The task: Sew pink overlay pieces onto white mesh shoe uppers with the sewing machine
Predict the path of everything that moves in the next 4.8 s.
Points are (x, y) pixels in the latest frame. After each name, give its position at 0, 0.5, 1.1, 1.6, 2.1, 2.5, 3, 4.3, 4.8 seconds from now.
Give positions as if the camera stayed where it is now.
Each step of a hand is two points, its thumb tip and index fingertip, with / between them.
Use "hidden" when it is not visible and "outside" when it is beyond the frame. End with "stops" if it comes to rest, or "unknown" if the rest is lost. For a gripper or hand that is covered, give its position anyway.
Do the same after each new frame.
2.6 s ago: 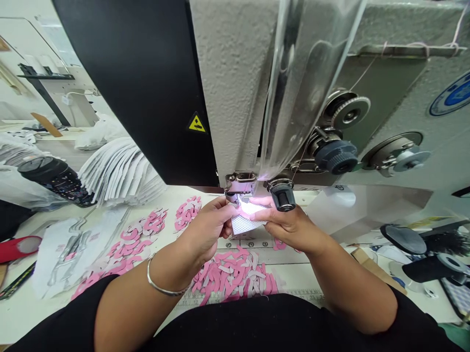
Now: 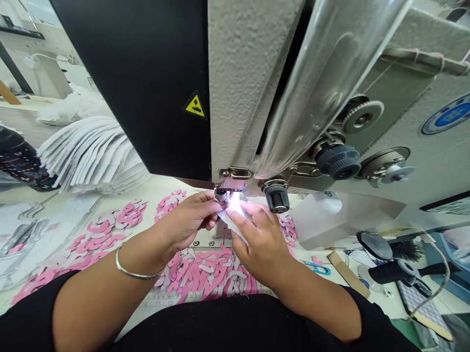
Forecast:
white mesh shoe upper: (234, 217) (237, 209) (240, 205) (222, 232) (237, 234) (241, 235) (247, 229) (231, 229) (231, 229)
left hand: (225, 206)/(220, 209) (226, 198)/(219, 208) (220, 198)/(216, 203) (175, 205)/(183, 212) (206, 211)/(203, 207) (159, 198)/(164, 204) (137, 223)/(132, 224) (227, 212)/(223, 211) (227, 213)/(229, 211)
right hand: (238, 230)/(229, 210) (244, 223)/(235, 209) (265, 218)/(254, 198) (255, 231)/(234, 227) (277, 265)/(257, 230) (271, 229)/(265, 218) (280, 216)/(275, 209) (246, 225)/(236, 220) (245, 224)/(231, 219)

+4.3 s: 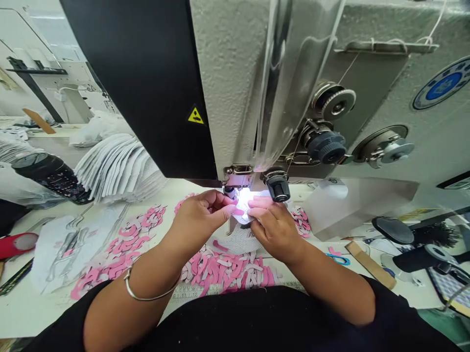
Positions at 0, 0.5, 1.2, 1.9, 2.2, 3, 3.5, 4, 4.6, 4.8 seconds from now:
white mesh shoe upper: (242, 223) (242, 223) (244, 228) (246, 232) (246, 232) (247, 232) (248, 222) (248, 217) stops
pink overlay piece: (239, 211) (241, 210) (242, 213) (242, 214) (242, 213) (241, 212) (243, 205) (243, 202) stops
left hand: (237, 207)/(233, 207) (237, 208)/(239, 207) (236, 207)/(234, 211) (237, 209)/(231, 211) (235, 209)/(232, 209) (238, 208)/(230, 208) (241, 205)/(235, 199) stops
right hand: (256, 218)/(246, 214) (255, 218)/(241, 214) (255, 219)/(243, 219) (257, 220)/(245, 221) (256, 219)/(244, 221) (258, 218)/(245, 221) (260, 210)/(249, 215) stops

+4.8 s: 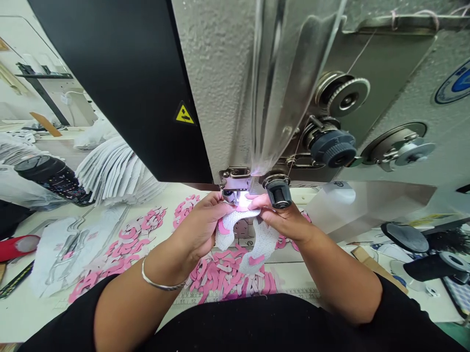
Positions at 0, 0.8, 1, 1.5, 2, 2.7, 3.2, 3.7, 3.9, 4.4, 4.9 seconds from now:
white mesh shoe upper: (247, 220) (244, 220) (244, 220) (236, 222) (234, 223) (233, 232) (232, 230) (230, 232) (229, 236) (231, 226) (232, 220)
left hand: (240, 208)/(235, 202) (234, 209)/(229, 201) (229, 211)/(223, 204) (219, 204)/(211, 195) (221, 195)/(212, 198) (225, 193)/(218, 195) (231, 187)/(221, 186) unknown
right hand: (261, 211)/(249, 211) (261, 211)/(249, 213) (260, 211)/(249, 214) (257, 216)/(243, 212) (255, 217)/(242, 211) (249, 227)/(238, 210) (250, 223)/(241, 213) (253, 222)/(241, 213) (252, 220)/(241, 210) (253, 223)/(245, 214) (255, 217)/(246, 205)

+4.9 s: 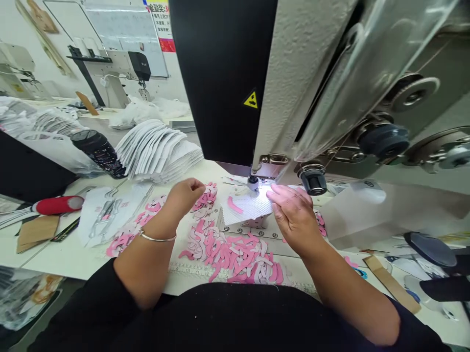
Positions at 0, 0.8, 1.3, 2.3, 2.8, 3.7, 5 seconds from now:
white mesh shoe upper: (251, 206) (250, 205) (248, 204) (253, 209) (253, 208) (253, 214) (259, 211)
pink overlay piece: hidden (203, 198) (206, 186) (254, 203) (254, 202) (256, 206) (261, 198)
left hand: (206, 190)/(205, 192) (204, 196)/(204, 200) (207, 180)/(204, 182) (254, 197)/(248, 198) (254, 197)/(250, 196) (257, 199)/(248, 205) unknown
right hand: (274, 206)/(267, 194) (274, 207)/(267, 195) (273, 207)/(266, 197) (268, 215)/(262, 207) (266, 216)/(258, 206) (271, 216)/(261, 211) (277, 203)/(263, 202)

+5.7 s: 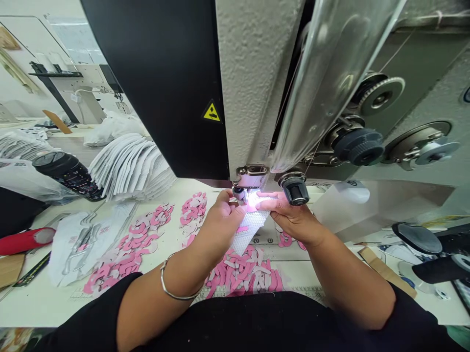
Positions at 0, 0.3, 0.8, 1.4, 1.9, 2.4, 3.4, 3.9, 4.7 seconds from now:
white mesh shoe upper: (250, 222) (249, 219) (243, 214) (246, 207) (246, 208) (253, 211) (244, 226) (240, 221) (245, 233)
pink overlay piece: (250, 205) (252, 202) (252, 200) (255, 197) (254, 199) (255, 200) (240, 225) (236, 223) (244, 239)
left hand: (251, 206)/(245, 197) (249, 205)/(245, 199) (242, 203)/(231, 203) (235, 204)/(228, 200) (233, 197)/(226, 195) (232, 192)/(223, 194) (201, 199)/(212, 209) (220, 236)/(224, 223) (141, 242)/(139, 243)
right hand: (267, 208)/(253, 208) (266, 207)/(253, 208) (267, 211)/(253, 209) (264, 224)/(249, 206) (257, 227)/(247, 207) (249, 223)/(248, 208) (273, 226)/(260, 234) (267, 218)/(257, 207) (262, 221)/(255, 217)

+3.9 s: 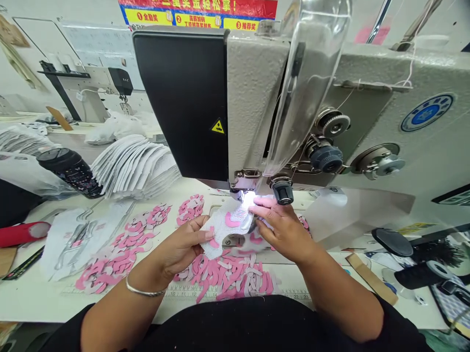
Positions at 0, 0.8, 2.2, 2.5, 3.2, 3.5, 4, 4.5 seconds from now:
white mesh shoe upper: (235, 221) (239, 233) (236, 233) (235, 234) (239, 242) stops
pink overlay piece: (231, 223) (238, 239) (237, 235) (236, 236) (238, 248) stops
pink overlay piece: hidden hidden (141, 242) (168, 235) (243, 215) stops
left hand: (216, 234)/(220, 223) (138, 239)/(135, 240) (145, 247)/(138, 245) unknown
right hand: (260, 220)/(252, 209) (256, 222)/(249, 218) (258, 218)/(249, 216) (259, 219)/(249, 217) (258, 226)/(251, 226) (257, 226)/(251, 227) (259, 225)/(248, 217) (258, 225)/(245, 215)

